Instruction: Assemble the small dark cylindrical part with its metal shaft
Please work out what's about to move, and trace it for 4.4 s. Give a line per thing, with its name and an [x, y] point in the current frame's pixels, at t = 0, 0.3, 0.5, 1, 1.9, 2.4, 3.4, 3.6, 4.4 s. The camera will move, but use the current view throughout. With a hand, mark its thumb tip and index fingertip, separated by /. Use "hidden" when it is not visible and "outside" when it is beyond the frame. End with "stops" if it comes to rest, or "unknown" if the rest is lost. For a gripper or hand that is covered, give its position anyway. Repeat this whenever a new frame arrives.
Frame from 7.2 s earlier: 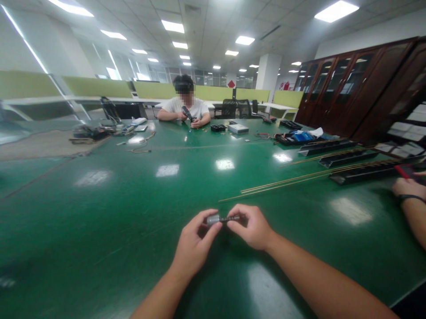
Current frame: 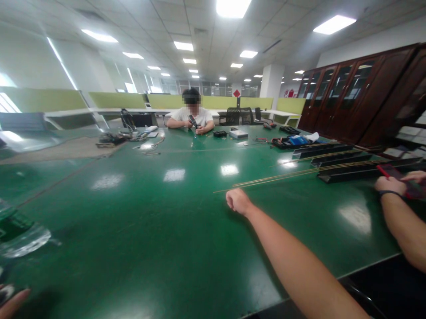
small dark cylindrical part with metal shaft: hidden hidden [189, 198] [203, 218] [208, 222] [206, 219] [205, 215] stops
right hand: [229, 195]/[230, 205] [228, 197]/[228, 208] [224, 205]/[224, 211] [217, 227]/[214, 226] [217, 225]/[216, 226] [215, 226]/[214, 226] [211, 222]/[212, 214] [215, 219]/[212, 213] [214, 220]/[214, 218]

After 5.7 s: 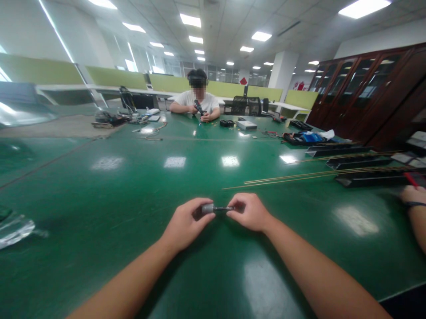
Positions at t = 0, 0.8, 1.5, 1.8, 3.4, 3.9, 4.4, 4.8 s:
small dark cylindrical part with metal shaft: [209, 209] [153, 210] hidden hidden hidden hidden [163, 218] [212, 219]
left hand: [213, 214]/[213, 204] [173, 212]/[164, 203] unknown
right hand: [229, 213]/[230, 211] [226, 216]/[227, 212] [221, 221]/[221, 218] [222, 221]/[220, 218] [218, 232]/[219, 225] [219, 232]/[219, 225] [219, 233]/[223, 227] [219, 240]/[225, 229]

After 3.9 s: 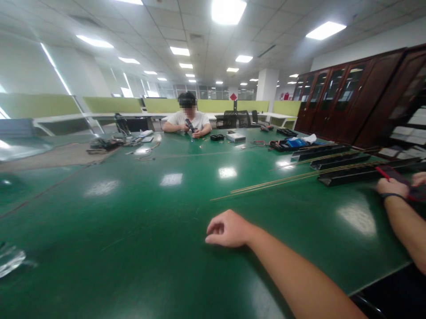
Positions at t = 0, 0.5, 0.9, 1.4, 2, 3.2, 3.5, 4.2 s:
small dark cylindrical part with metal shaft: hidden [151, 235] [200, 231] stops
right hand: [206, 244]/[207, 237] [206, 244]/[211, 238] [205, 251]/[211, 240] [205, 255]/[209, 242] [205, 252]/[208, 241] [210, 238]/[206, 224] [210, 237]/[204, 227] [210, 237]/[207, 231]

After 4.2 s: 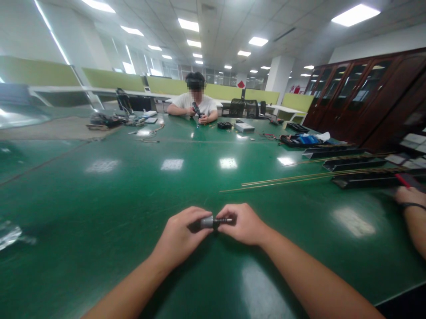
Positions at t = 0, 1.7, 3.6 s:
left hand: [211, 226]/[213, 219] [207, 224]/[207, 213] unknown
right hand: [220, 229]/[217, 223] [222, 223]/[222, 218] [212, 237]/[216, 239]

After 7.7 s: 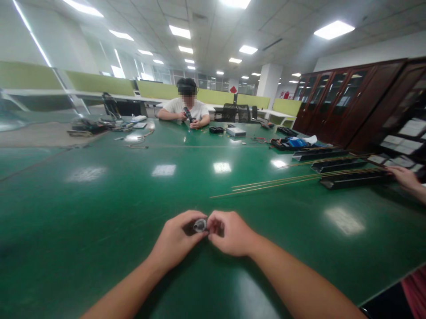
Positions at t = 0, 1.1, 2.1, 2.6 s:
right hand: [212, 237]/[209, 233] [211, 230]/[209, 224] [214, 230]/[213, 227] [215, 228]/[214, 226]

